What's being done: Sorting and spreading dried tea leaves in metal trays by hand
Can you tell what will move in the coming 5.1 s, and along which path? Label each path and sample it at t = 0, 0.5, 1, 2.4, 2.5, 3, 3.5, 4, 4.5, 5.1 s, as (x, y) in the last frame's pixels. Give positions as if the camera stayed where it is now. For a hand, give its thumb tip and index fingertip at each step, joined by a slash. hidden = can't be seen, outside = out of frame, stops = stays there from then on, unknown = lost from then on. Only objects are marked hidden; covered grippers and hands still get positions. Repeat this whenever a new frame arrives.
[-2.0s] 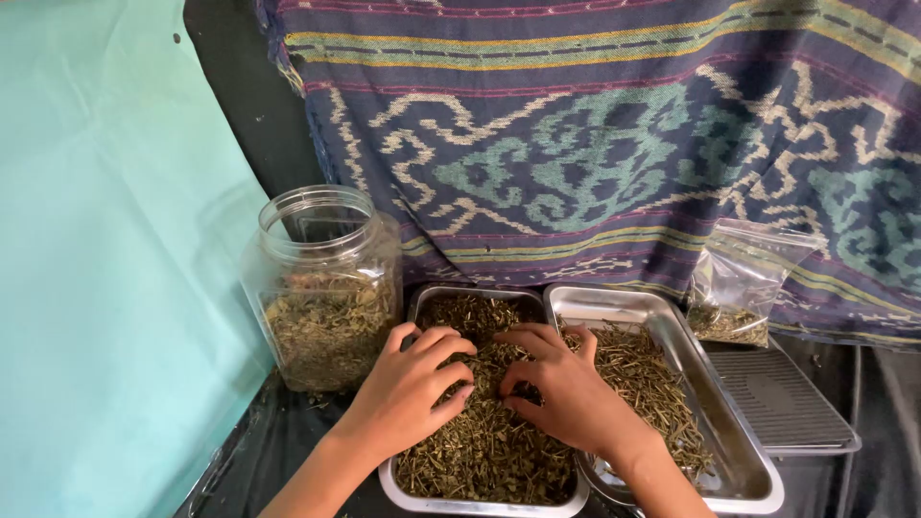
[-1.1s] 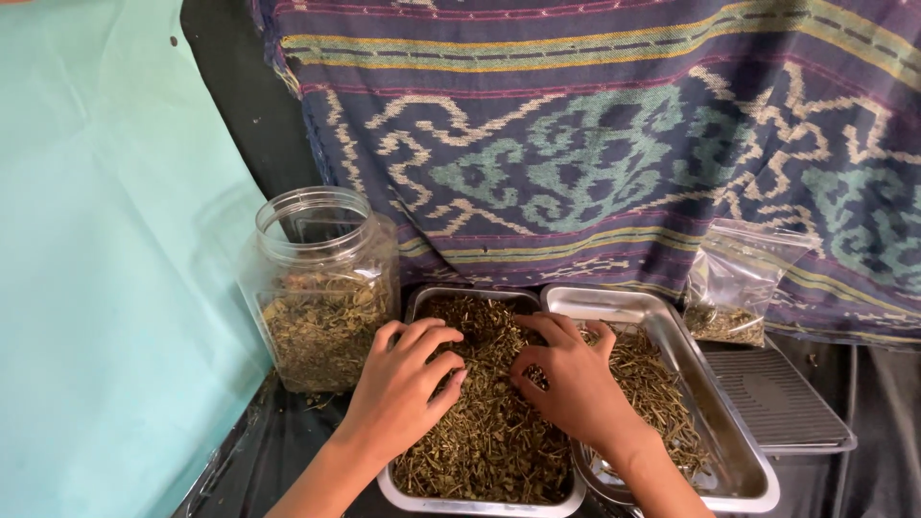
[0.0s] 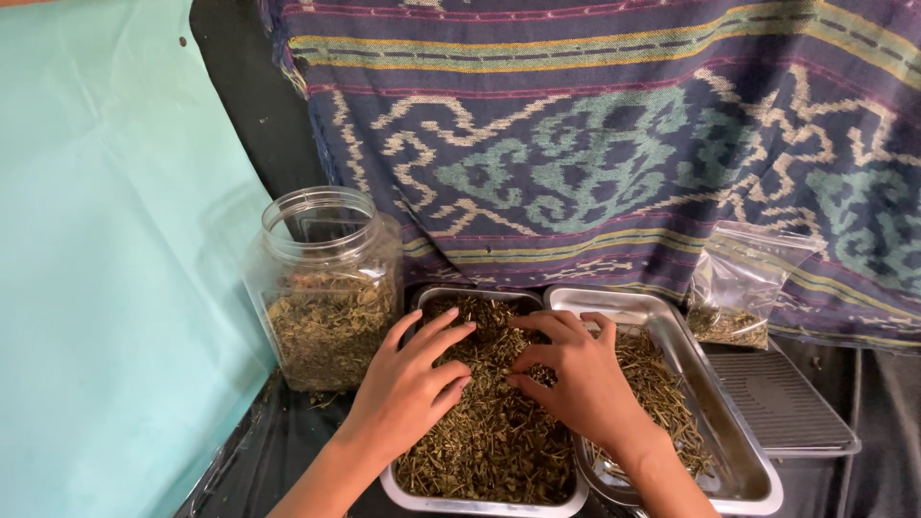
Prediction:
thin dried tea stem: hidden hidden hidden hidden hidden hidden (480, 376) (480, 368) (483, 373) (522, 356)
left hand: (467, 380)/(467, 380) (458, 372)/(463, 369) (450, 347)/(450, 345) (459, 369)/(464, 363) (460, 370)/(465, 363) (479, 384)/(476, 353) (474, 380)/(475, 371) (469, 373)/(467, 369) (473, 382)/(471, 377) (468, 373)/(466, 374)
right hand: (512, 384)/(516, 377) (576, 359)/(572, 361) (449, 429)/(440, 392) (495, 379)/(489, 356) (498, 376)/(495, 365) (496, 375)/(494, 372) (485, 382)/(485, 378) (488, 382)/(489, 369) (494, 379)/(493, 374) (524, 365)/(525, 362)

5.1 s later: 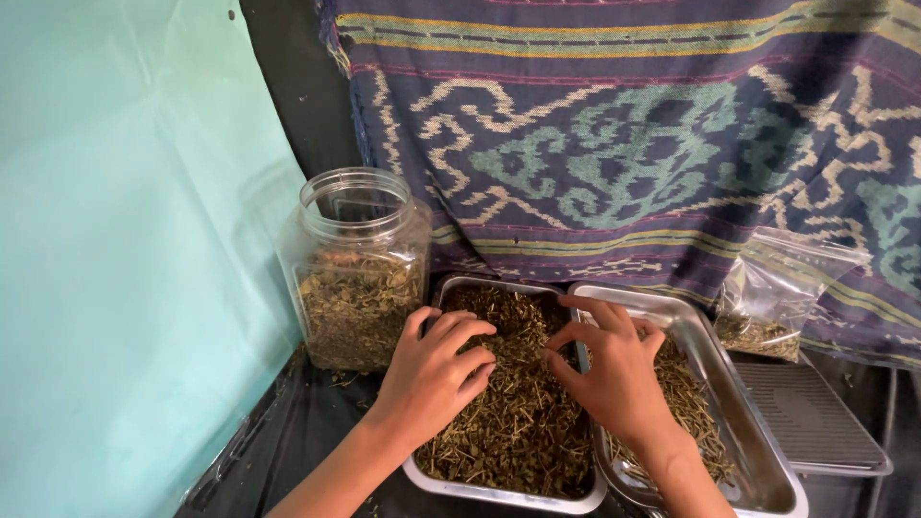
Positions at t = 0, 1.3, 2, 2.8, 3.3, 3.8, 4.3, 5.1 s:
left hand: (492, 363)/(489, 364) (491, 363)/(489, 359) (489, 359)/(489, 359) (482, 345)/(480, 342) (481, 342)/(479, 341) (489, 360)/(490, 356) (490, 359)/(490, 357) (437, 236)/(429, 240)
right hand: (548, 359)/(548, 356) (538, 394)/(547, 399) (604, 359)/(599, 362) (516, 482)/(460, 436) (503, 423)/(486, 397) (527, 364)/(525, 361) (543, 401)/(550, 393) (540, 363)/(540, 358)

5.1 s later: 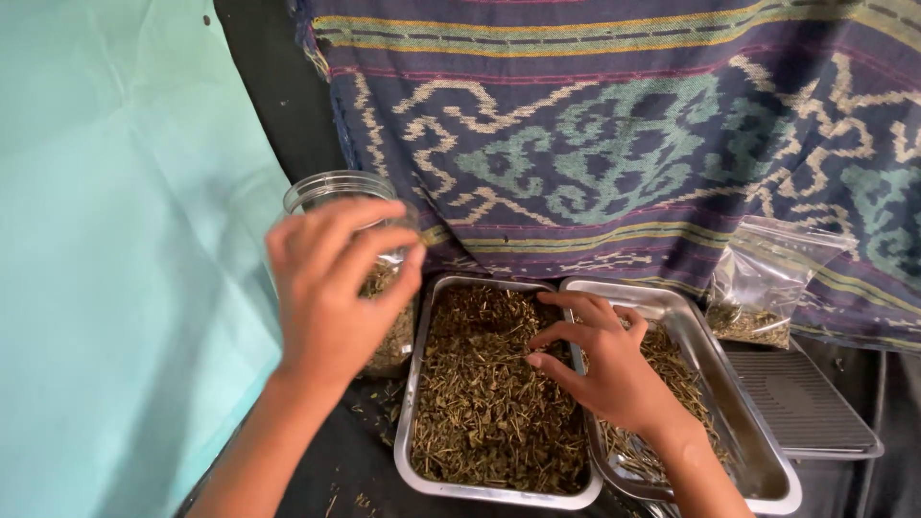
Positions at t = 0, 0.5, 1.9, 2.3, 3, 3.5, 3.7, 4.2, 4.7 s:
left hand: (418, 240)/(410, 244) (444, 269)/(447, 257) (347, 173)/(345, 169) (356, 213)/(365, 199) (451, 314)/(468, 305) (474, 341)/(487, 328) (488, 362)/(498, 348) (486, 354)/(493, 342) (488, 360)/(498, 350)
right hand: (530, 361)/(530, 356) (491, 439)/(481, 417) (538, 326)/(532, 327) (533, 331)/(529, 328) (454, 475)/(428, 461) (503, 372)/(491, 360) (543, 349)/(540, 343) (509, 426)/(509, 406) (512, 415)/(518, 403)

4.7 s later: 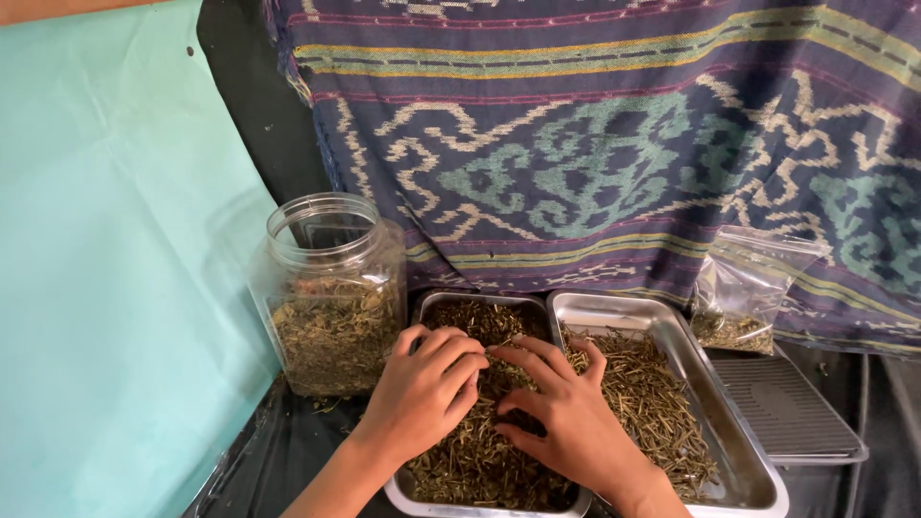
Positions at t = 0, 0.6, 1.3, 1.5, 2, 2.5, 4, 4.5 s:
small dried tea leaf: hidden (500, 384) (336, 209) hidden hidden hidden hidden hidden
left hand: (476, 374)/(485, 364) (490, 389)/(491, 381) (317, 218)/(314, 225) (320, 226)/(328, 230) (507, 420)/(487, 354) (495, 404)/(480, 379) (482, 396)/(482, 397) (472, 420)/(456, 403)
right hand: (501, 428)/(506, 416) (507, 391)/(509, 386) (514, 384)/(510, 383) (515, 383)/(511, 381) (516, 383)/(510, 379) (519, 378)/(514, 374) (628, 339)/(625, 338) (545, 367)/(543, 358)

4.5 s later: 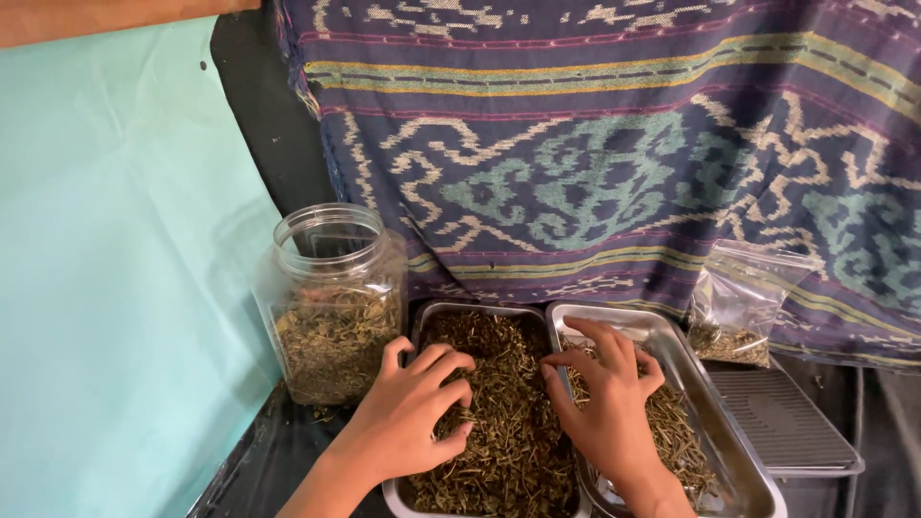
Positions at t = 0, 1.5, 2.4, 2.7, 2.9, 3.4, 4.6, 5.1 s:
left hand: (473, 426)/(458, 410) (476, 402)/(477, 403) (477, 400)/(472, 405) (478, 401)/(471, 404) (476, 401)/(469, 401) (481, 404)/(476, 406) (497, 412)/(499, 404) (491, 408)/(496, 400)
right hand: (546, 374)/(544, 366) (536, 397)/(536, 387) (522, 433)/(514, 417) (521, 414)/(511, 406) (494, 435)/(500, 423) (504, 420)/(507, 416) (501, 411)/(505, 410) (499, 408)/(499, 399)

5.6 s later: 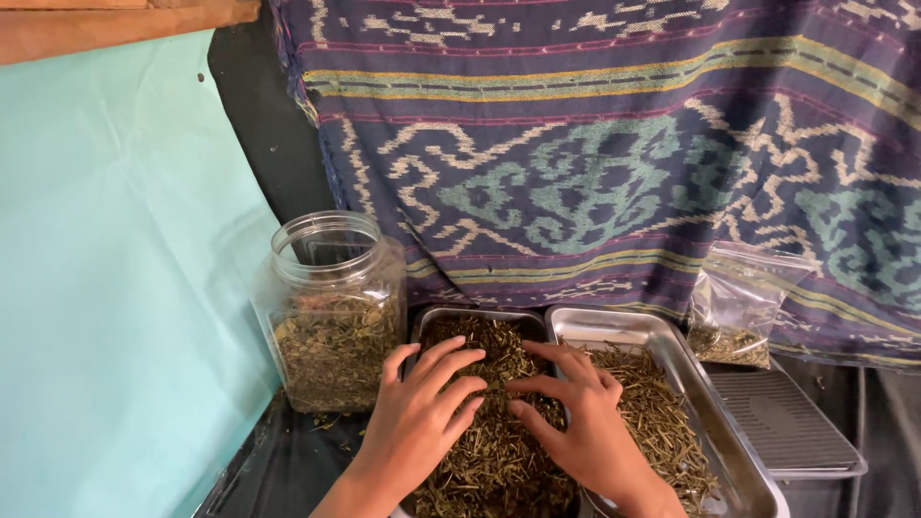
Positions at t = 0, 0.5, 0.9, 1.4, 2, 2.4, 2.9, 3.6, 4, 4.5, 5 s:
left hand: (480, 401)/(483, 388) (480, 409)/(477, 409) (479, 427)/(468, 426) (475, 428)/(464, 432) (482, 414)/(483, 399) (463, 400)/(462, 403) (478, 411)/(462, 410) (491, 425)/(480, 421) (492, 422)/(484, 421) (491, 423)/(492, 410) (467, 400)/(466, 404)
right hand: (513, 408)/(504, 392) (518, 426)/(521, 422) (597, 366)/(603, 357) (544, 383)/(544, 370) (502, 412)/(504, 405) (581, 370)/(597, 383) (528, 422)/(537, 428) (510, 415)/(512, 413) (500, 423)/(500, 418) (500, 423)/(503, 427) (607, 376)/(600, 373)

